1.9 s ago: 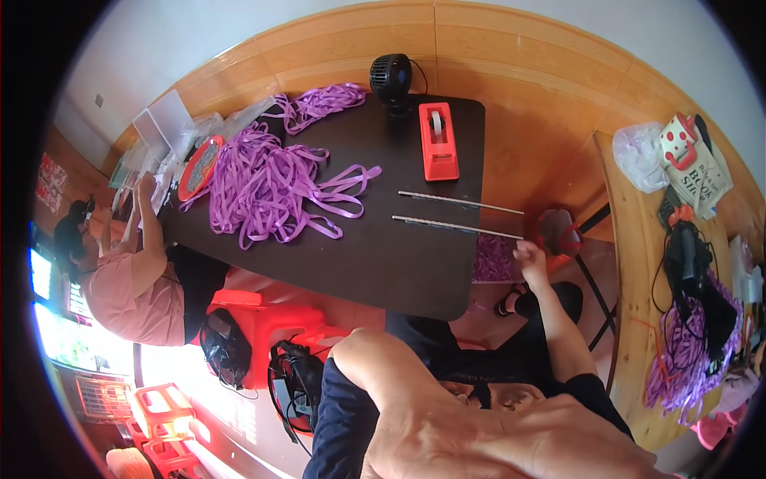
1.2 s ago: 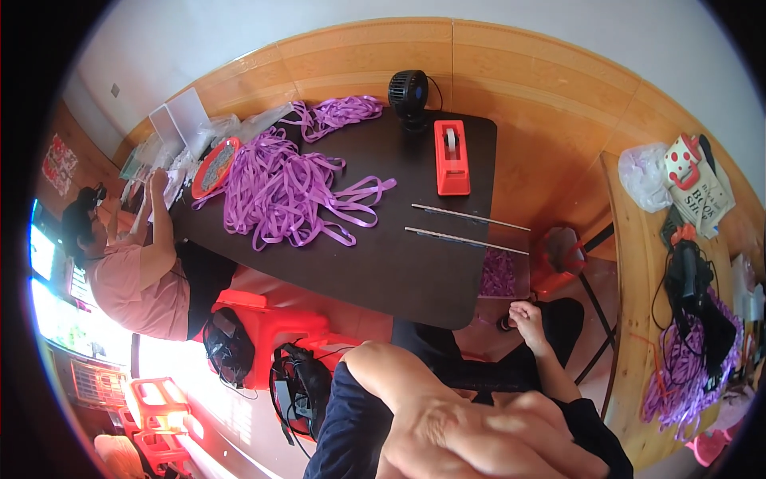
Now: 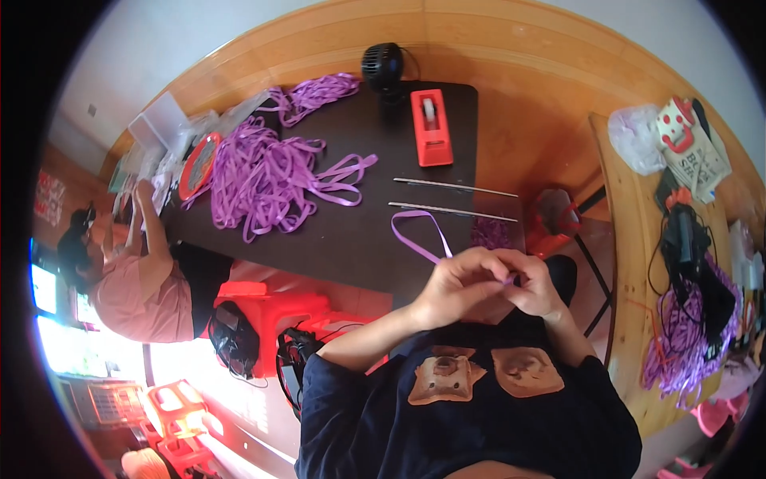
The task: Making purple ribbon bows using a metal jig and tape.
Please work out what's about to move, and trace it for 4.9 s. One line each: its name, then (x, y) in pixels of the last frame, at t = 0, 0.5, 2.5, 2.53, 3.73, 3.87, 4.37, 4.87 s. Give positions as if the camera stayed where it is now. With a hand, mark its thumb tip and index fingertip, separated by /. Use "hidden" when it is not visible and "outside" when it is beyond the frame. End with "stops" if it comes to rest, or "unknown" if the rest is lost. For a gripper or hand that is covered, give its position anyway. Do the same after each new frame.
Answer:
purple ribbon loop: (429, 237) (513, 250) (471, 255) (472, 257) (476, 249) (476, 250) (475, 254) (495, 246)
left hand: (498, 289)/(505, 276) (524, 275)/(536, 280) (467, 291)/(473, 286) (467, 292)/(474, 287) (458, 299)/(459, 293) (454, 298)/(456, 291) (470, 315)/(469, 311) (503, 268)/(503, 263)
right hand: (503, 289)/(492, 259) (558, 244)/(553, 231) (460, 320)/(458, 320) (461, 322)/(460, 324) (465, 311)/(468, 311) (464, 312)/(466, 312) (460, 318)/(463, 316) (494, 307)/(500, 306)

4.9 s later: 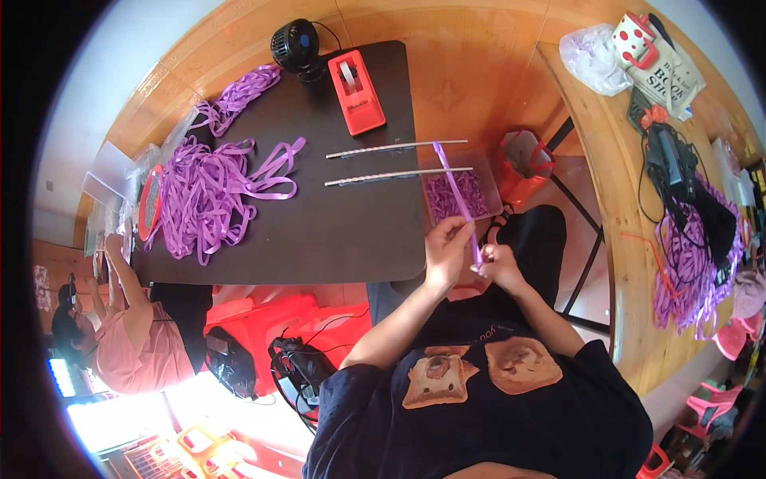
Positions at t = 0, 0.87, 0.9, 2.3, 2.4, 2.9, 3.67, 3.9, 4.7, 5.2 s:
purple ribbon loop: (460, 204) (520, 235) (517, 235) (492, 239) (497, 237) (467, 152) (439, 151) (437, 167) (439, 219) (440, 219)
left hand: (471, 226)/(471, 221) (508, 241)/(513, 242) (506, 242)/(511, 243) (485, 254)/(491, 257) (489, 258)/(493, 260) (469, 181)/(471, 176) (439, 176)/(444, 170) (445, 188)/(450, 182) (445, 266)/(447, 255) (448, 286)/(449, 278)
right hand: (475, 269)/(482, 267) (525, 236)/(521, 221) (522, 237)/(518, 227) (508, 233)/(504, 227) (508, 223)/(502, 218) (471, 127)/(462, 123) (434, 129)/(425, 127) (422, 168)/(421, 168) (445, 293)/(441, 296) (444, 296)/(440, 293)

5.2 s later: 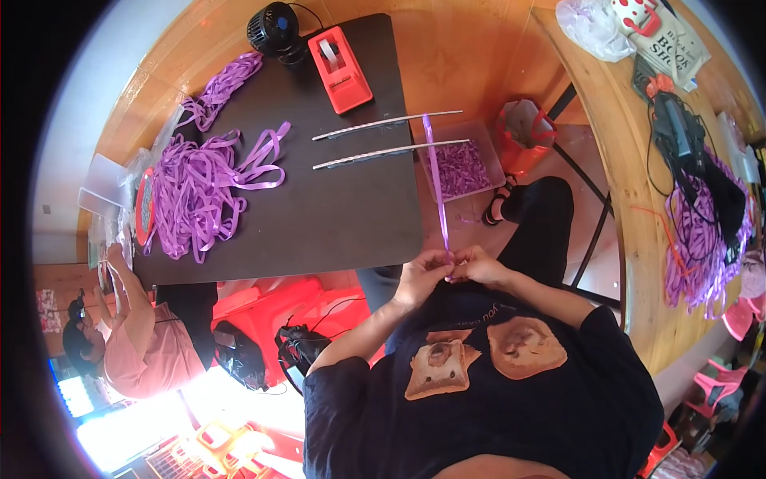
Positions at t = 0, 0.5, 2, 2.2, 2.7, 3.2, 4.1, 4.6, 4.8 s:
purple ribbon loop: (439, 195) (444, 206) (518, 172) (512, 192) (505, 209) (520, 210) (502, 225) (501, 200) (490, 179)
left hand: (451, 265)/(451, 257) (449, 231)/(444, 226) (514, 180)/(522, 186) (511, 193)/(520, 201) (506, 216)/(503, 191) (515, 218)/(519, 210) (499, 220)/(503, 216) (496, 221)/(500, 219) (495, 192)/(499, 194)
right hand: (448, 275)/(443, 271) (453, 294)/(450, 288) (531, 153)/(521, 143) (526, 184)/(518, 179) (527, 195)/(526, 189) (532, 209)/(529, 202) (517, 213)/(516, 209) (511, 187)/(511, 182) (504, 153)/(501, 149)

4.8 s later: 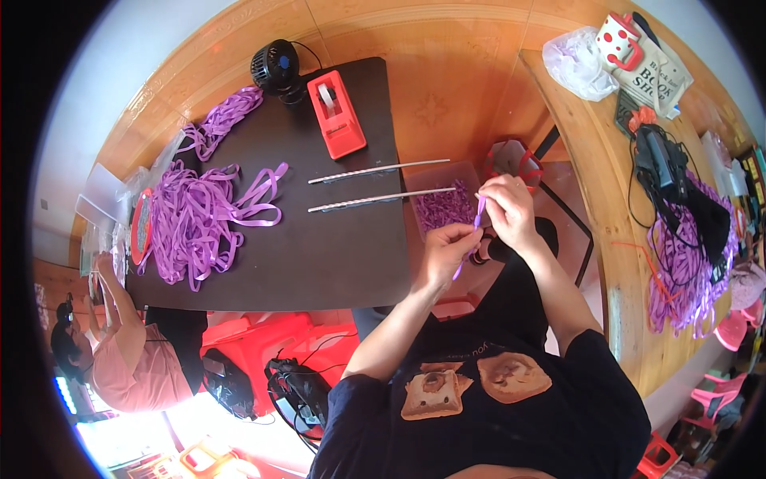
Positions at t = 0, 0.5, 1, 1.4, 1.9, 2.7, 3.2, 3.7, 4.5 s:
purple ribbon loop: (476, 223) (431, 174) (427, 185) (440, 210) (430, 220) (434, 238) (446, 228) (441, 240) (437, 217)
left hand: (481, 236)/(485, 237) (435, 192)/(436, 185) (437, 208)/(439, 204) (450, 242)/(455, 238) (437, 284)/(440, 277) (443, 290)/(440, 290) (452, 229)/(451, 224) (437, 212)/(433, 203) (441, 236)/(454, 230)
right hand: (490, 198)/(487, 195) (434, 153)/(426, 150) (417, 176)/(413, 175) (425, 215)/(426, 215) (430, 269)/(431, 268) (438, 314)/(437, 313) (464, 308)/(460, 304) (458, 325)/(448, 318) (454, 299)/(450, 297)

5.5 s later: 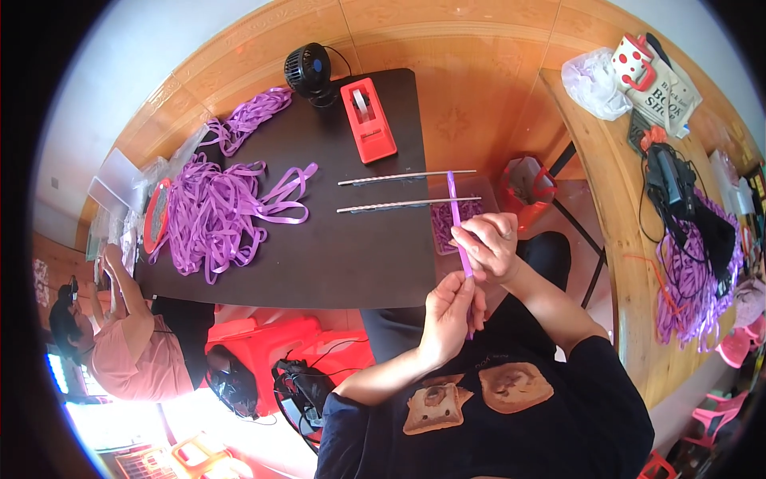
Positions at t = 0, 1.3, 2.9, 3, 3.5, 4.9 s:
purple ribbon loop: (461, 245) (447, 165) (452, 209) (452, 213) (453, 217) (454, 223)
left hand: (465, 279)/(482, 276) (463, 232)/(466, 221) (460, 224)/(467, 219) (461, 227)/(467, 222) (460, 232)/(465, 224) (462, 274)/(468, 276)
right hand: (458, 245)/(457, 231) (441, 151)/(441, 156) (477, 256)/(475, 259) (482, 258)/(480, 258) (467, 283)/(468, 268) (470, 262)/(461, 253)

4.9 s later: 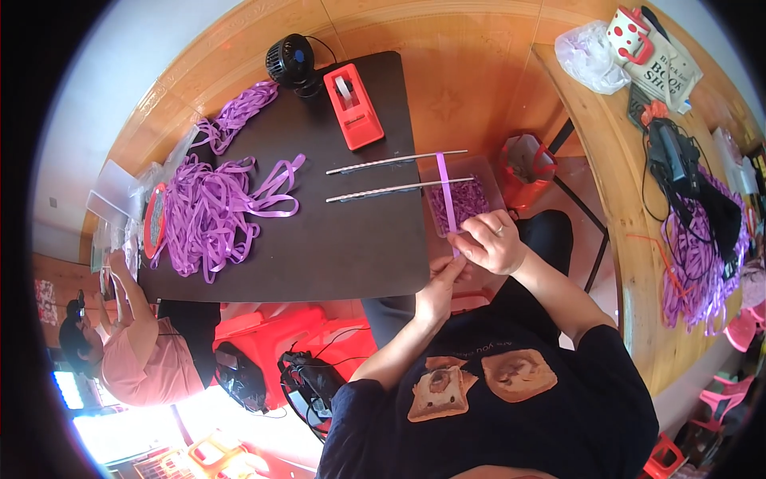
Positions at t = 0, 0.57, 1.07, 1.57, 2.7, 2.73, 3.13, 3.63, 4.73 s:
purple ribbon loop: (449, 206) (450, 212) (455, 212) (443, 163) (438, 172) stops
left hand: (459, 259)/(466, 261) (465, 281)/(469, 275) (468, 277)/(472, 274) (472, 243)/(471, 228) (442, 176)/(446, 170) (441, 175)/(446, 170) (444, 183)/(443, 171) (452, 190)/(451, 182) (412, 172)/(453, 182)
right hand: (467, 246)/(456, 237) (457, 245)/(450, 238) (459, 249)/(455, 242) (451, 149)/(447, 143) (451, 196)/(444, 180) (450, 196)/(443, 183) (443, 196)/(436, 196) (443, 202)/(438, 202) (412, 118)/(410, 122)

